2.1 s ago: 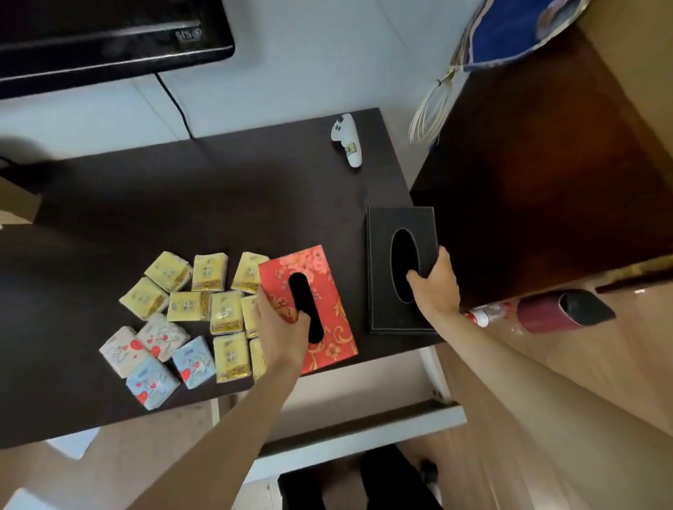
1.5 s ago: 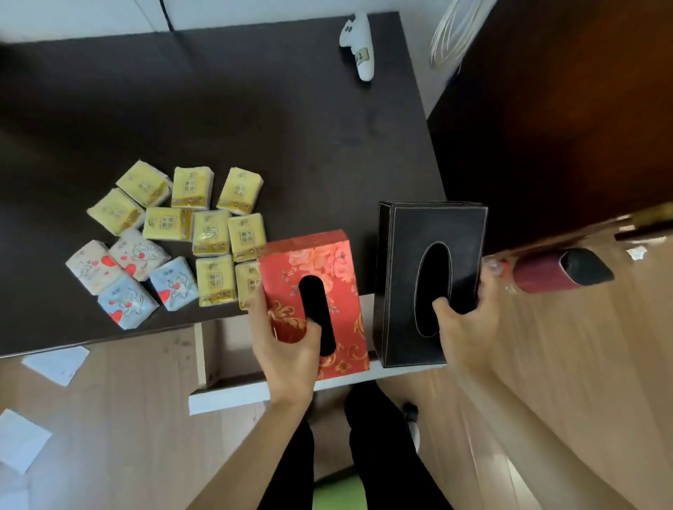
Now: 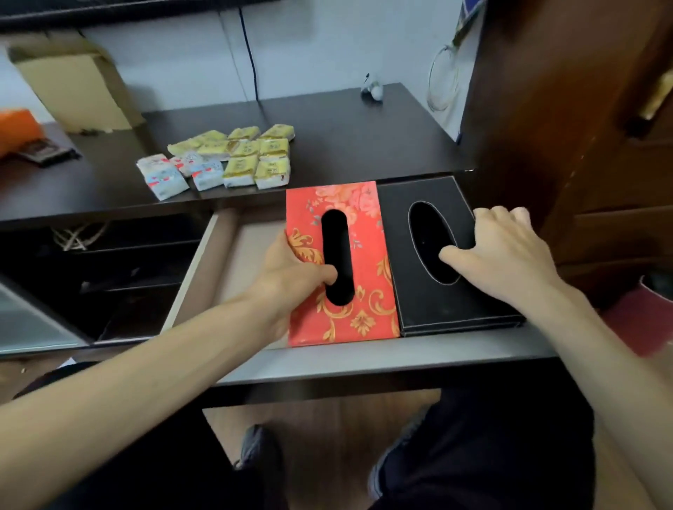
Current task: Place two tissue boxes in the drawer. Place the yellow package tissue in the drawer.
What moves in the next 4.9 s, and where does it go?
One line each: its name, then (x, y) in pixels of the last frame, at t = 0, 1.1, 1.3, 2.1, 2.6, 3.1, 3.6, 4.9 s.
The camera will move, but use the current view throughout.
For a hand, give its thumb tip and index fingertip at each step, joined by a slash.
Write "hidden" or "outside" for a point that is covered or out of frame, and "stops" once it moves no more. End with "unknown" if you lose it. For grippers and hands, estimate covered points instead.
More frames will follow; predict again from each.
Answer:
red floral tissue box: (340, 263) (350, 290) (351, 292) (320, 232) stops
black leather tissue box: (442, 252) (444, 289) (443, 289) (369, 219) stops
yellow tissue pack: (241, 170) (241, 170) (241, 170) (241, 170) (241, 170) (242, 188) (238, 191) (263, 263)
yellow tissue pack: (272, 172) (272, 172) (272, 172) (272, 172) (272, 172) (281, 181) (277, 174) (288, 261)
left hand: (327, 283)/(323, 245) (374, 241)/(363, 248) (376, 235)/(362, 246) (310, 200)/(321, 204) (233, 185)/(241, 175) (246, 200)/(235, 190) (237, 207)/(231, 185) (262, 281)/(263, 253)
right hand: (442, 249)/(471, 245) (430, 252)/(417, 219) (430, 250)/(414, 217) (381, 192)/(366, 188) (272, 175)/(272, 174) (276, 197)/(281, 184) (268, 188)/(279, 175) (296, 276)/(281, 257)

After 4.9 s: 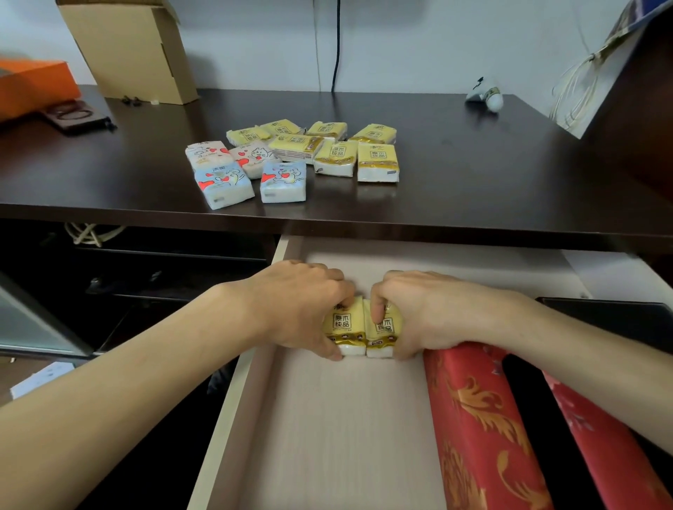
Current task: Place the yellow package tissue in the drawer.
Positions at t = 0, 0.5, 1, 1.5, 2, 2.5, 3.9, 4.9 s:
yellow tissue pack: (336, 157) (336, 157) (339, 150) (367, 196) (368, 215) (339, 337) (346, 391) (349, 377)
yellow tissue pack: (377, 162) (377, 162) (384, 165) (418, 191) (422, 190) (410, 320) (403, 394) (401, 376)
left hand: (345, 359)/(346, 308) (364, 294)/(350, 273) (366, 190)/(347, 183) (383, 235)/(385, 169) (379, 235)/(379, 190) (352, 376)/(362, 313) (351, 428)/(351, 325) (371, 348)/(357, 313)
right hand: (395, 357)/(373, 322) (375, 299)/(380, 291) (390, 190)/(386, 163) (410, 223)/(406, 160) (417, 219)/(419, 174) (408, 351)/(408, 304) (397, 416)/(393, 336) (373, 341)/(374, 300)

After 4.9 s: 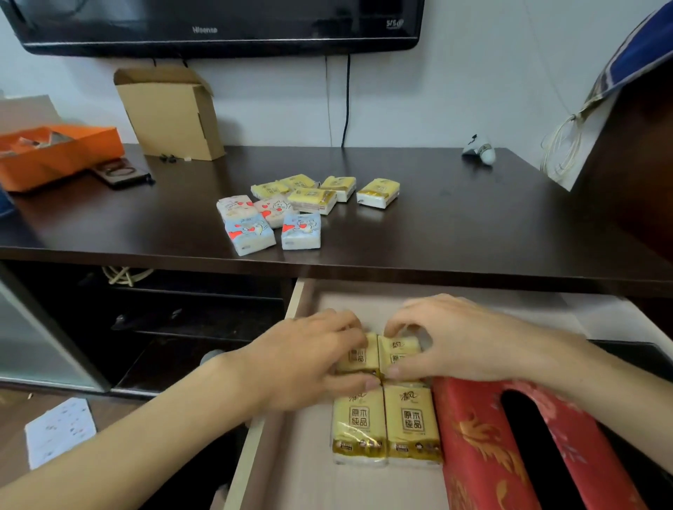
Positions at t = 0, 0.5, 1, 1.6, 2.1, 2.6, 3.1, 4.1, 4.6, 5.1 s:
yellow tissue pack: (312, 200) (343, 212) (379, 226) (386, 244) (367, 305) (338, 497) outside (356, 507) stops
yellow tissue pack: (379, 192) (373, 194) (414, 219) (430, 240) (437, 303) (414, 491) outside (420, 508) stops
left hand: (379, 381)/(366, 350) (346, 207)/(325, 211) (388, 233)/(376, 227) (386, 248)/(381, 243) (377, 332)/(375, 300) outside/(365, 475) outside/(380, 500) (361, 505)/(380, 403) (370, 443)/(356, 387) (298, 244)/(305, 248)
right hand: (381, 375)/(382, 337) (369, 210)/(375, 187) (416, 234)/(423, 227) (423, 261)/(443, 245) (429, 344)/(433, 295) outside/(395, 465) outside/(400, 479) (381, 404)/(391, 391) (423, 365)/(409, 374) (377, 253)/(357, 260)

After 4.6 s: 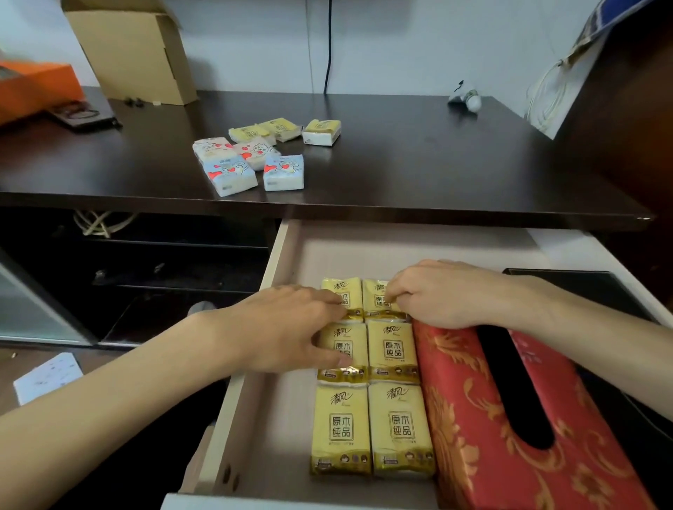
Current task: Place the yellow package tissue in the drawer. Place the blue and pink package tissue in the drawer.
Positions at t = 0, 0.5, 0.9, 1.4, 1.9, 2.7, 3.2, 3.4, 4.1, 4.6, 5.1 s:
blue cartoon tissue pack: (230, 176) (238, 177) (244, 179) (251, 220) (277, 195) (350, 272) (349, 290) (347, 291) stops
blue cartoon tissue pack: (284, 172) (284, 172) (283, 170) (310, 185) (327, 175) (393, 274) (387, 289) stops
pink cartoon tissue pack: (213, 150) (213, 150) (213, 150) (213, 150) (213, 150) (213, 150) (213, 150) (213, 150) (213, 150) (245, 162) (281, 177)
pink cartoon tissue pack: (256, 154) (256, 154) (256, 154) (256, 154) (256, 154) (256, 154) (256, 154) (256, 154) (256, 154) (285, 163) (336, 176)
left hand: (354, 361)/(340, 319) (281, 177)/(288, 183) (249, 193)/(247, 167) (249, 230)/(253, 232) (279, 203)/(283, 200) (359, 308)/(357, 250) (354, 317)/(363, 265) (354, 320)/(361, 265) (236, 170)/(224, 136) (245, 183)/(244, 168) (288, 184)/(284, 160)
right hand: (403, 297)/(390, 308) (361, 187)/(341, 195) (285, 184)/(283, 158) (306, 199)/(317, 185) (319, 192)/(333, 173) (386, 303)/(382, 251) (384, 314)/(377, 266) (385, 320)/(376, 268) (296, 165)/(280, 146) (290, 182)/(285, 166) (335, 195)/(338, 184)

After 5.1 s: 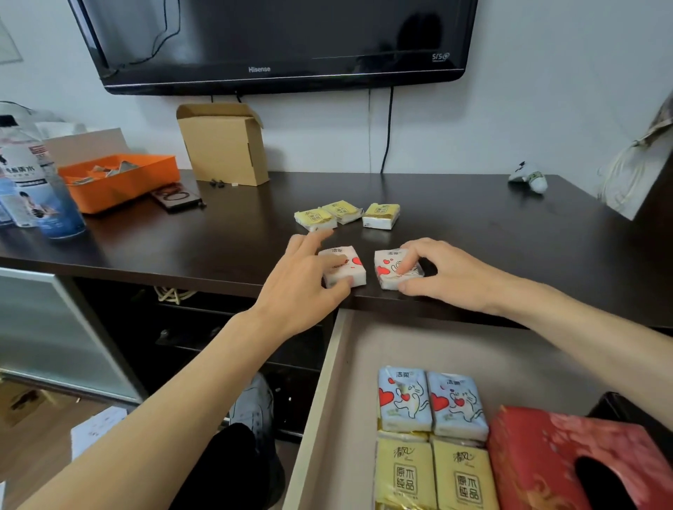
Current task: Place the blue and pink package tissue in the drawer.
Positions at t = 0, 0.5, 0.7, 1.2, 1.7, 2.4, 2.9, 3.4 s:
pink cartoon tissue pack: (343, 266) (355, 285) (377, 324) (408, 463) (404, 474) (402, 466) stops
pink cartoon tissue pack: (397, 268) (423, 283) (444, 304) (470, 457) (463, 479) stops
left hand: (350, 276)/(346, 249) (365, 304)/(358, 270) (385, 353)/(386, 303) outside/(426, 426) outside/(424, 438) (371, 305)/(372, 295) (330, 230)/(314, 203) (330, 227)/(312, 206)
right hand: (397, 287)/(400, 277) (417, 308)/(419, 257) (443, 337)/(432, 289) outside/(461, 420) outside/(463, 474) (420, 277)/(410, 270) (380, 226)/(393, 198) (374, 219)/(390, 202)

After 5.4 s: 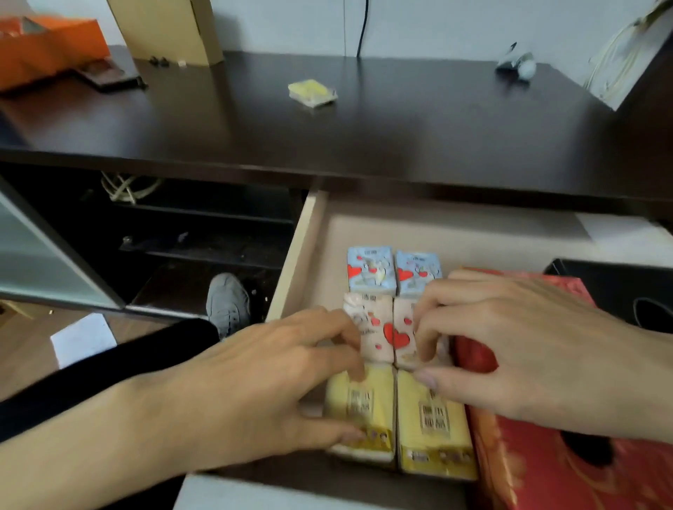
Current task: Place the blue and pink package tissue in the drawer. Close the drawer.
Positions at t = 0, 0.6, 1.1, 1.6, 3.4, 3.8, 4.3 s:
yellow tissue pack: (312, 93) (307, 88) (339, 117) (430, 241) (452, 243) hidden hidden
drawer with silver front edge: (478, 358) (478, 358) (478, 358) (478, 358) (478, 358) (480, 275) (452, 258)

